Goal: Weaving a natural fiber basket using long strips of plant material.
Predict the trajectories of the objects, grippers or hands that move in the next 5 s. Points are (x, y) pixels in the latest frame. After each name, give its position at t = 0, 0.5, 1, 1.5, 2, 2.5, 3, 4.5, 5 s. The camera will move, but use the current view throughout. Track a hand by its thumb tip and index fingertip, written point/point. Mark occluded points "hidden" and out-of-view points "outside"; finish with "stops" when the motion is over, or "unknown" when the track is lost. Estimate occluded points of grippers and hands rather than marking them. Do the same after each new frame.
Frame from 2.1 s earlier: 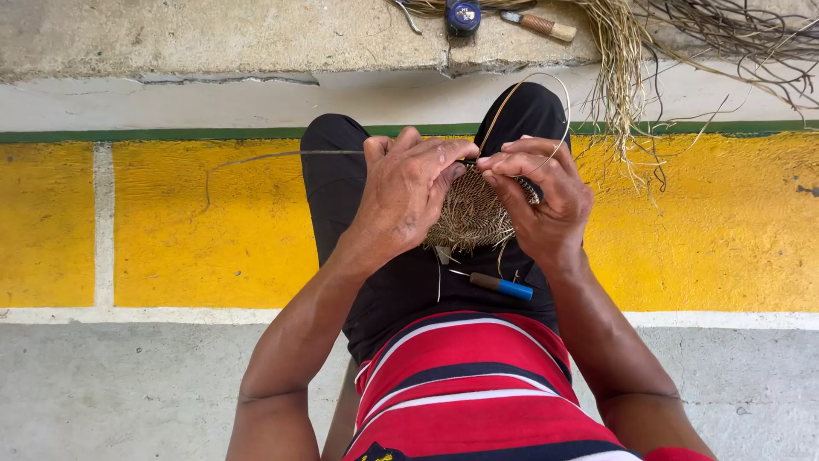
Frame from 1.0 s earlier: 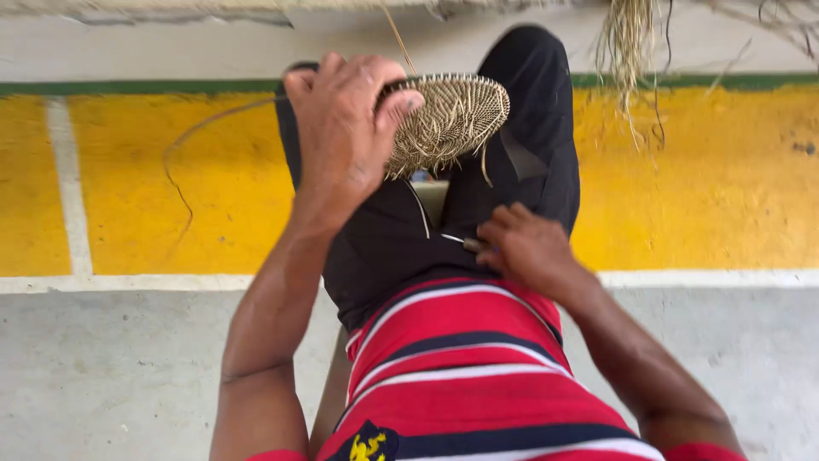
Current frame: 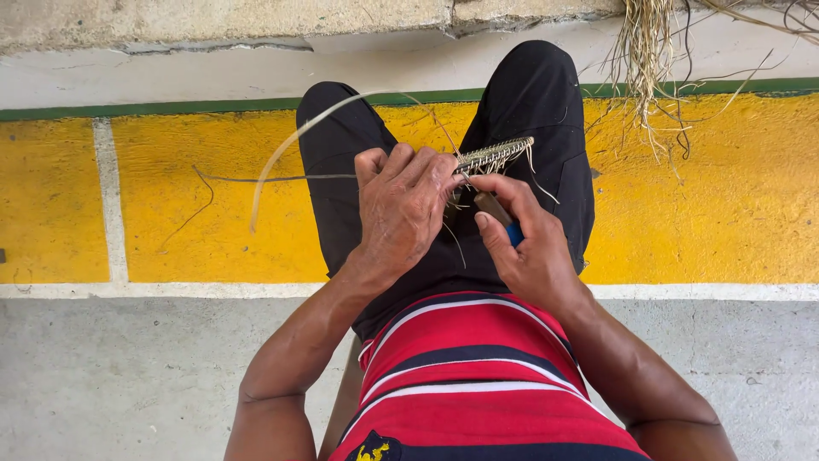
round woven fiber basket: (466, 169) (442, 160) (451, 164) (463, 169) (461, 166) (459, 164) (456, 165) (459, 172) (449, 168)
awl with blue handle: (499, 215) (489, 175) (492, 196) (497, 201) (490, 201) (486, 197) (480, 198) (477, 203) (490, 196)
long pale fiber strip: (358, 96) (340, 33) (356, 46) (388, 95) (390, 94) (388, 88) (381, 83) (389, 85) (443, 17)
left hand: (461, 177)/(454, 165) (411, 184)/(386, 180) (458, 160)/(435, 148) (462, 175)/(444, 165) (462, 170)/(445, 162) (458, 167)/(444, 159) (451, 169)/(440, 157) (455, 176)/(441, 164) (458, 159)/(435, 150)
right hand: (479, 217)/(477, 180) (491, 185)/(478, 149) (489, 210)/(482, 166) (492, 209)/(485, 173) (483, 211)/(475, 169) (484, 210)/(475, 170) (477, 207)/(465, 171) (473, 211)/(466, 171) (495, 186)/(480, 156)

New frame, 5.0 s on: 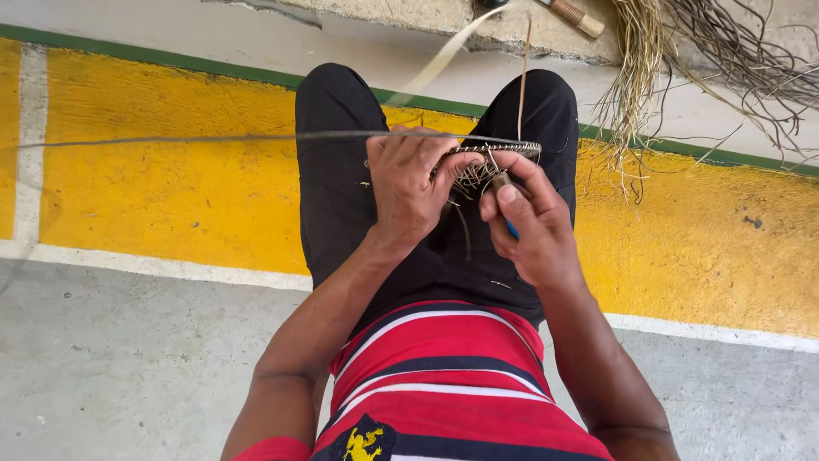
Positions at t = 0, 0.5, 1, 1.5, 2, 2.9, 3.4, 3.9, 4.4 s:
awl with blue handle: (504, 199) (501, 198) (498, 198) (495, 197) (490, 192) (479, 190) (473, 190) (469, 190) (465, 191)
long pale fiber strip: (499, 10) (507, 27) (497, 40) (499, 42) (508, 44) (521, 64) (524, 61) (522, 44) (516, 37)
left hand: (475, 157)/(457, 142) (474, 163)/(461, 146) (469, 163)/(458, 150) (466, 164)/(455, 148) (462, 161)/(451, 142) (452, 165)/(449, 149) (450, 166)/(442, 148) (447, 167)/(436, 147) (443, 164)/(437, 145)
right hand: (506, 190)/(493, 159) (490, 201)/(494, 165) (486, 203)/(486, 161) (490, 204)/(486, 166) (484, 201)/(477, 166) (474, 198)/(470, 166) (461, 198)/(461, 161) (458, 195)/(454, 157) (453, 198)/(451, 158)

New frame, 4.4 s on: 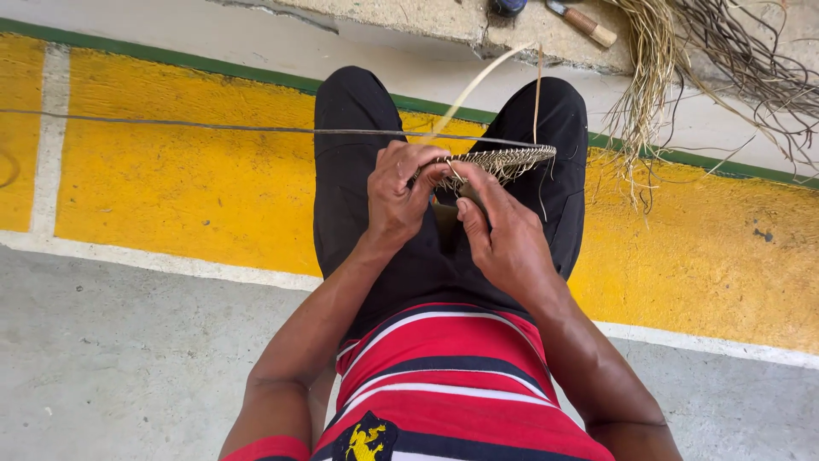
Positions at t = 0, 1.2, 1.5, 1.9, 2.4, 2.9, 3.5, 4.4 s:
round woven fiber basket: (480, 165) (479, 149) (469, 171) (478, 186) (481, 194) (476, 194) (483, 213) (493, 219)
awl with blue handle: (471, 196) (496, 292) (496, 284) stops
long pale fiber strip: (525, 47) (503, 46) outside (513, 75) (510, 68) (575, 96) (593, 103) (563, 141)
left hand: (450, 170)/(444, 151) (417, 124)/(417, 113) (400, 146)/(400, 136) (407, 144)/(387, 125) (498, 148)/(498, 140) (484, 146)/(515, 133) (466, 183)/(508, 156) (491, 201)/(492, 182)
right hand: (460, 202)/(459, 163) (491, 293)/(494, 281) (520, 288)/(520, 271) (522, 158)/(528, 141) (527, 121)/(509, 129) outside (500, 198)/(519, 195) (529, 195)/(532, 189)

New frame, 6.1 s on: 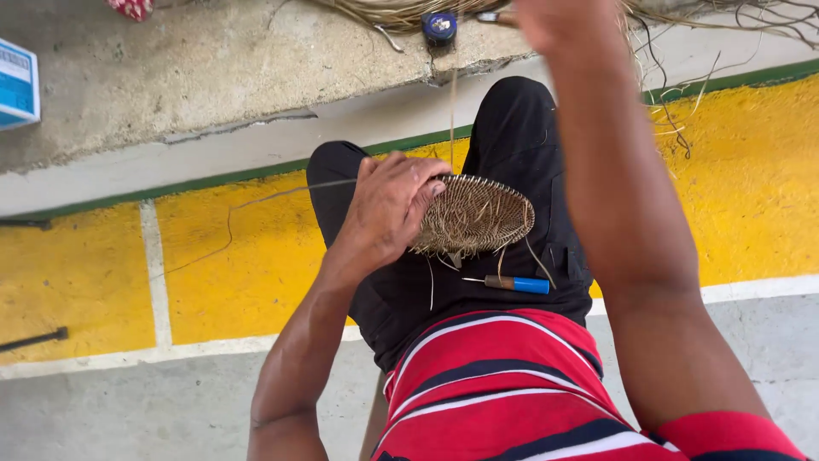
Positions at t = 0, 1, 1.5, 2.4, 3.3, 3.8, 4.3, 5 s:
long pale fiber strip: hidden (486, 75) (486, 79) (562, 179) (522, 200) (430, 112) (464, 62) (486, 70)
left hand: (442, 188)/(448, 171) (452, 170)/(459, 146) (455, 176)/(460, 148) (462, 206)/(474, 156) (452, 207)/(477, 183) (454, 205)/(475, 187) (449, 164)/(459, 150) (460, 160)/(452, 137)

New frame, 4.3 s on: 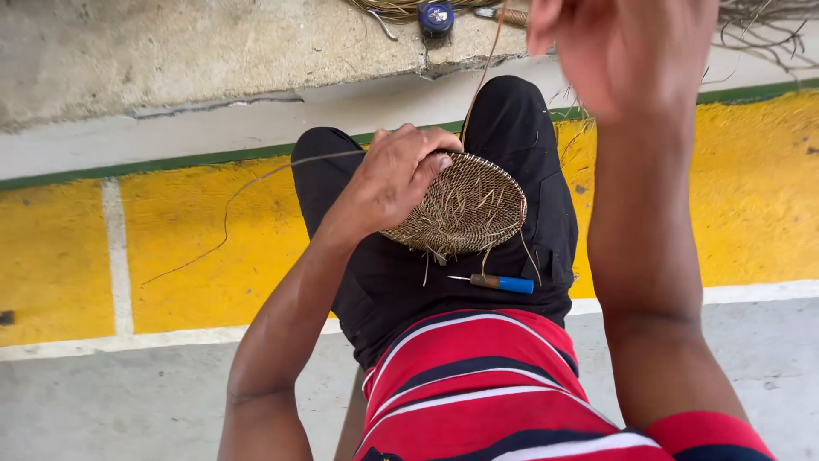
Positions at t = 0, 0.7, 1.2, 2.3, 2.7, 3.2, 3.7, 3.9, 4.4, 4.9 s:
long pale fiber strip: (490, 58) (494, 72) (479, 90) (489, 153) (469, 126) (466, 102) (482, 89) (483, 88) (502, 104) (549, 143)
left hand: (448, 160)/(458, 148) (458, 158)/(452, 134) (460, 158)/(449, 150) (459, 171)/(464, 168) (461, 174)/(466, 168) (445, 150)/(463, 139) (451, 153)/(470, 143) (452, 154)/(469, 143) (453, 162)/(475, 137) (450, 178)/(480, 147)
right hand: outside (486, 157)/(491, 147) (483, 160)/(490, 148) (486, 131)/(478, 147) (460, 70)/(485, 100) (557, 105)/(539, 90) (507, 148)/(542, 113) (497, 149)/(528, 109) (486, 161)/(522, 133) (495, 152)/(492, 145)

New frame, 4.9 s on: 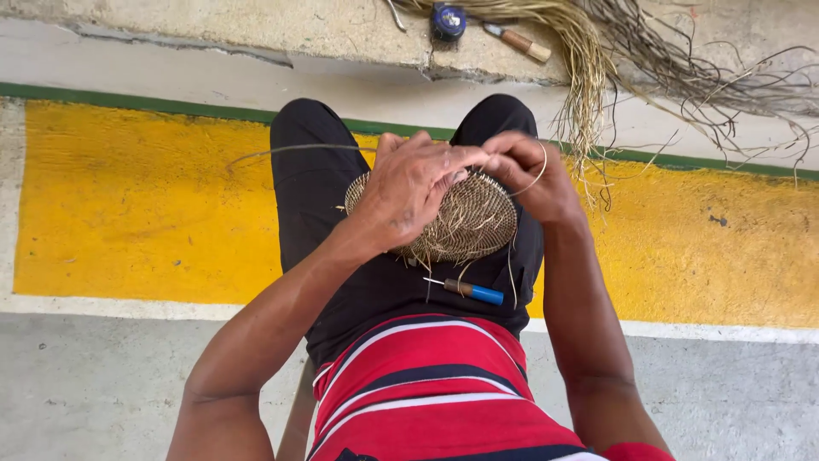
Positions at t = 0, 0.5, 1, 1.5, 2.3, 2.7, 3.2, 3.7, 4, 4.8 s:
round woven fiber basket: (435, 214) (433, 216) (443, 217) (437, 215) (438, 213) (439, 219) (444, 232) (453, 226) (463, 229) (426, 204)
long pale fiber strip: (543, 166) (490, 153) (474, 140) (497, 106) (513, 103) (517, 136) (504, 193) (487, 189) (446, 142) (447, 120)
left hand: (450, 180)/(489, 156) (461, 175)/(462, 164) (465, 184)/(470, 177) (451, 166)/(464, 157) (447, 169)/(469, 147) (451, 180)/(472, 156) (449, 208)/(480, 161) (441, 203)/(480, 180) (456, 204)/(478, 192) (450, 155)/(439, 141)
right hand: (491, 164)/(488, 157) (488, 121)/(486, 123) (483, 87)/(488, 122) outside/(550, 26) (475, 170)/(485, 163) (484, 184)/(487, 172) (475, 196)/(468, 192) (473, 155)/(457, 166) (448, 85)/(466, 118) (475, 176)/(473, 154)

